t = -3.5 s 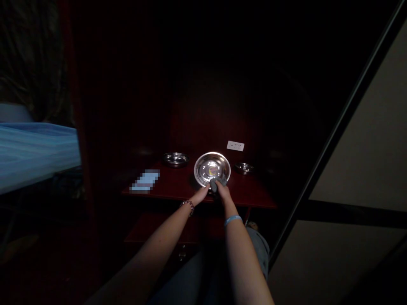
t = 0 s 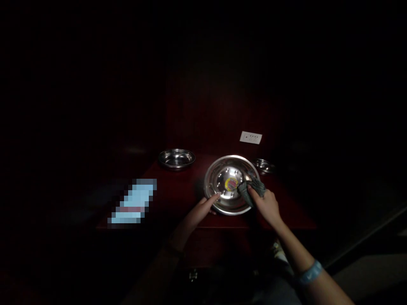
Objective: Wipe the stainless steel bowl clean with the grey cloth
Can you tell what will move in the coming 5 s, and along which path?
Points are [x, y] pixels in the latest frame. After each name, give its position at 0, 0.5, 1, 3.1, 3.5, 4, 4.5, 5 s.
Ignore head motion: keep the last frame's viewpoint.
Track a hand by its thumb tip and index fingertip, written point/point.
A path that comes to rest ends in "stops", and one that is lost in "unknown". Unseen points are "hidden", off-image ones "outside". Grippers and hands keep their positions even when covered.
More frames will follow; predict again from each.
large stainless steel bowl with sticker: [232, 185] [236, 182] [239, 184] [241, 180] [242, 181] [243, 183] [242, 181] [240, 180]
grey cloth: [251, 189] [246, 197] [247, 201] [254, 191] [280, 181] [244, 189] [237, 195] [244, 187]
left hand: [219, 195]/[221, 195] [230, 198]/[233, 196] [234, 199]/[236, 197] [232, 193]/[233, 190] unknown
right hand: [249, 188]/[250, 194] [244, 195]/[240, 196] [245, 199]/[240, 198] [254, 192]/[258, 195] [285, 185]/[283, 180] [243, 192]/[248, 177] [243, 200]/[238, 184] [245, 197]/[239, 180]

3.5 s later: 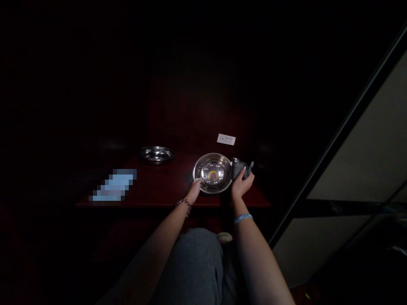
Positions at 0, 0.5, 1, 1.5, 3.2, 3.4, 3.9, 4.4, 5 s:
grey cloth: [242, 169] [215, 178] [209, 183] [215, 176] [211, 183] [210, 182] [212, 185] [225, 172] [214, 176]
right hand: [244, 171]/[244, 170] [214, 180]/[218, 168] [214, 187]/[210, 175] [216, 185]/[212, 171] [215, 181]/[216, 176] [211, 184]/[216, 174] [221, 178]/[223, 178] [230, 173]/[230, 171] [220, 179]/[225, 166]

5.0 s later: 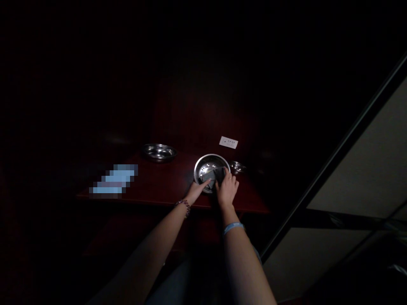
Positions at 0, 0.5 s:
right hand: [220, 182]/[225, 168] [222, 188]/[219, 178]

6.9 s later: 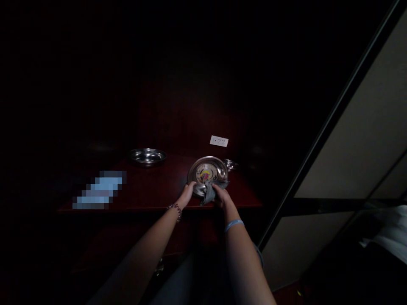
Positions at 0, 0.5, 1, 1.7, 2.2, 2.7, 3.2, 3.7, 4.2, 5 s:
grey cloth: [212, 191] [208, 189] [206, 188] [212, 185] [208, 186] [207, 187] [210, 188] [209, 186] [203, 188] [211, 185]
right hand: [214, 183]/[213, 185] [206, 185]/[204, 185] [204, 182]/[204, 182] [212, 181]/[213, 181] [208, 181]/[210, 181] [207, 181]/[207, 183] [210, 182]/[212, 183] [209, 182]/[209, 183] [199, 183]/[199, 185] [209, 182]/[209, 183]

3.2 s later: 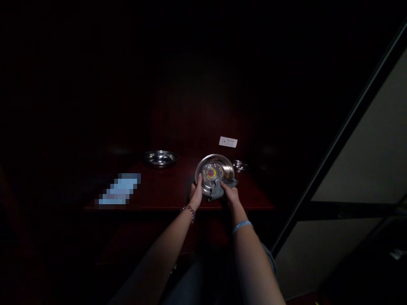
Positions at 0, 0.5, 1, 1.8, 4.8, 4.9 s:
large stainless steel bowl with sticker: [214, 175] [215, 171] [213, 173] [216, 171] [205, 173] [206, 175]
left hand: [200, 175]/[203, 180] [210, 181]/[210, 179] [206, 180]/[209, 182] [214, 183]/[213, 178] [202, 185]/[202, 184] [203, 186]/[204, 185]
right hand: [221, 183]/[222, 184] [220, 183]/[219, 184] [210, 184]/[209, 186] [219, 183]/[220, 184] [212, 184]/[210, 184] [213, 184]/[211, 183]

